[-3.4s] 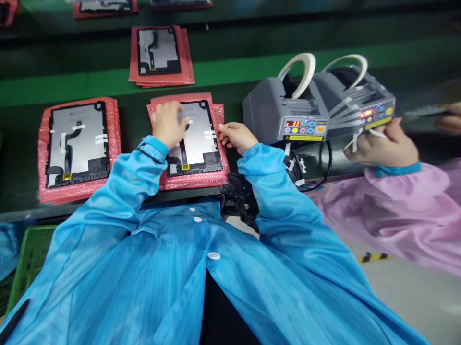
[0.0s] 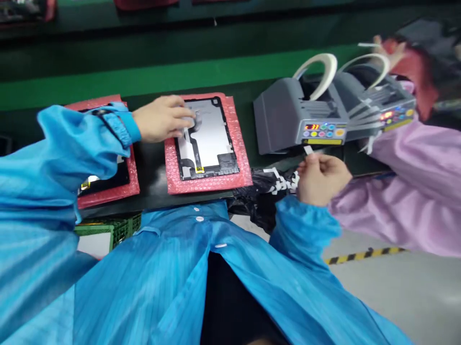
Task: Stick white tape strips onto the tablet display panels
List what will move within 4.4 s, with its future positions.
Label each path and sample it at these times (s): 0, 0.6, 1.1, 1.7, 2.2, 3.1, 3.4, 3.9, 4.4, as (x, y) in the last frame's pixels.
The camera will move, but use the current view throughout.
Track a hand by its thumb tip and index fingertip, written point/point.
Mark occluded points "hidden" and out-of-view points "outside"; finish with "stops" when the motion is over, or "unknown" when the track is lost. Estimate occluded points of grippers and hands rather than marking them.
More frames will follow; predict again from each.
white tape strip: (308, 150) (199, 121) (197, 119) hidden hidden hidden hidden hidden hidden
white tape strip: hidden hidden hidden (308, 150) (336, 152) (316, 113) (280, 101) (252, 105) (242, 113)
white tape strip: hidden hidden hidden hidden hidden (274, 142) (251, 126) (233, 129) (231, 135)
left hand: (182, 133)/(190, 127) (186, 145)/(198, 131) (189, 145)/(200, 126) (212, 129)/(218, 116) (221, 137)/(222, 128) (260, 142)/(249, 140) (240, 129)/(229, 133) (224, 134)/(220, 138) (224, 136)/(220, 139)
right hand: (306, 146)/(304, 160) (198, 119)/(203, 124) (198, 121)/(203, 124) (308, 154)/(298, 169) (325, 155)/(317, 161) (260, 143)/(297, 131) (241, 127)/(270, 117) (225, 133)/(249, 119) (221, 137)/(239, 123)

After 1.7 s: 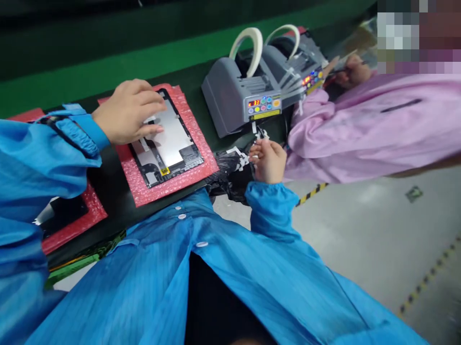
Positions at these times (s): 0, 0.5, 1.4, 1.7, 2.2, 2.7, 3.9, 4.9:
white tape strip: (254, 128) (276, 125) (245, 99) (212, 92) (192, 98) (188, 107) (180, 123) (178, 129)
white tape strip: hidden hidden (221, 133) (196, 121) (185, 125) (186, 131) hidden (180, 134)
left hand: (164, 129)/(168, 112) (176, 135)/(177, 124) (213, 131)/(204, 131) (193, 122)/(185, 129) (181, 129)/(178, 134) (182, 131)/(180, 135) (174, 124)/(172, 132) (148, 122)/(145, 122)
right hand: (257, 131)/(253, 146) (270, 128)/(266, 134) (213, 133)/(240, 114) (192, 121)/(215, 105) (181, 128)/(199, 110) (180, 133)/(193, 114) (180, 124)/(186, 125) (193, 128)/(186, 127)

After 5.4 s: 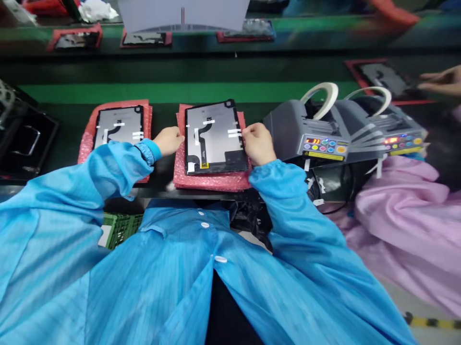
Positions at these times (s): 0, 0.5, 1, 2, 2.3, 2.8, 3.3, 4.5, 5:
tablet display panel on pink bubble wrap: (214, 138) (118, 137) (118, 128) stops
white tape strip: hidden hidden (306, 163) (213, 131) stops
white tape strip: hidden hidden hidden hidden hidden hidden (309, 166) hidden (268, 126)
white tape strip: hidden hidden hidden hidden hidden hidden hidden (278, 155) (244, 142)
left hand: (181, 138)/(180, 143) (89, 135)/(93, 139) (139, 116)/(137, 106) (201, 148)/(210, 139) (200, 150)/(211, 141) (202, 147)/(210, 139) (207, 142)/(211, 133) (261, 151)/(259, 145) (241, 143)/(231, 144)
right hand: (238, 128)/(243, 135) (144, 125)/(142, 129) (297, 170)/(292, 177) (216, 131)/(219, 131) (215, 132)/(219, 129) (222, 131)/(233, 133) (311, 161)/(305, 173) (279, 155)/(310, 156) (246, 141)/(266, 133)

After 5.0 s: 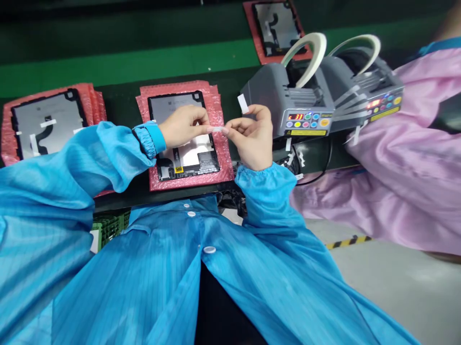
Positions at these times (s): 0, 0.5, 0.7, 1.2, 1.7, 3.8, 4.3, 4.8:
tablet display panel on pink bubble wrap: (183, 135) (183, 135) (183, 135) (183, 135) (183, 135) (35, 157) (36, 138) (36, 138)
tablet display panel on pink bubble wrap: (278, 28) (278, 28) (278, 28) (278, 28) (278, 28) (278, 28) (216, 12) outside
white tape strip: (243, 103) (228, 107) (227, 108) (222, 116) (211, 124) (82, 136) stops
white tape strip: (217, 129) (209, 132) (209, 133) (84, 141) stops
left hand: (215, 130)/(204, 132) (202, 130)/(198, 135) (203, 131)/(198, 136) (203, 130)/(196, 130) (202, 124)/(197, 128) (11, 142)/(10, 143) unknown
right hand: (219, 129)/(240, 114) (207, 128)/(226, 115) (206, 129)/(222, 114) (211, 125)/(222, 121) (210, 117)/(218, 125) (73, 122)/(83, 121) unknown

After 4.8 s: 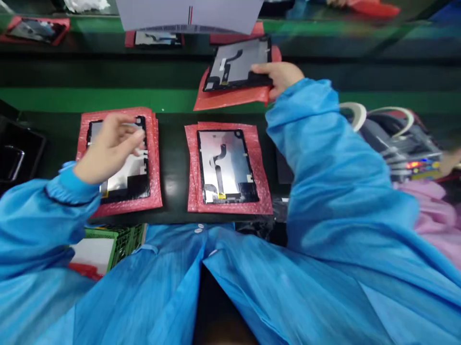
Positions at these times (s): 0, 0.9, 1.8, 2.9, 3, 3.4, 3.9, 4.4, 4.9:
tablet display panel on pink bubble wrap: (238, 65) (230, 163) stops
white tape strip: hidden (338, 192) (226, 146) hidden hidden hidden hidden hidden hidden
white tape strip: hidden hidden hidden (327, 186) (327, 185) (361, 194) (373, 191) (313, 149) (281, 145)
white tape strip: hidden hidden hidden hidden hidden (334, 187) (330, 188) (274, 168) (258, 163)
left hand: (143, 135)/(133, 126) (202, 171)/(195, 167) (206, 154)/(223, 156) (234, 153)/(244, 150) (232, 156)/(242, 156) (243, 167)/(243, 167) (266, 172)/(262, 170) (264, 165)/(257, 166) (251, 161)/(244, 164)
right hand: (255, 77)/(253, 78) (332, 184)/(319, 198) (229, 145)/(228, 149) (334, 183)/(326, 196) (337, 185)/(330, 196) (356, 195)/(353, 203) (332, 189)/(362, 199) (282, 167)/(312, 163) (261, 158)/(284, 153)

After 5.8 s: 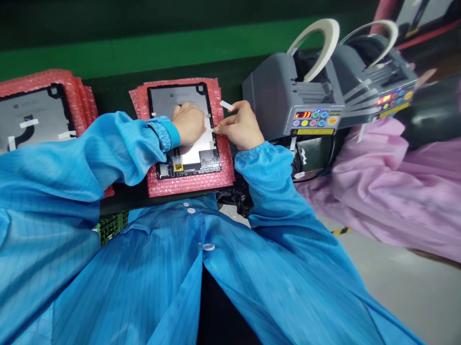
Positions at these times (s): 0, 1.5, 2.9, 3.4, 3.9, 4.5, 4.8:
tablet display panel on pink bubble wrap: (184, 130) (184, 130) (103, 99) (49, 134) stops
white tape strip: (226, 105) (209, 123) (136, 88) (136, 88) hidden hidden hidden
white tape strip: hidden hidden hidden (284, 155) (297, 143) (179, 115) (174, 116)
left hand: (203, 127)/(198, 130) (204, 119)/(197, 123) (35, 97)/(42, 106) outside (169, 116)/(174, 114) (157, 123)/(180, 126) (159, 126)/(180, 128)
right hand: (209, 129)/(228, 110) (204, 119)/(213, 125) (123, 84)/(134, 83) (154, 127)/(170, 132) (298, 133)/(288, 149) (183, 112)/(191, 119) (182, 113)/(185, 119)

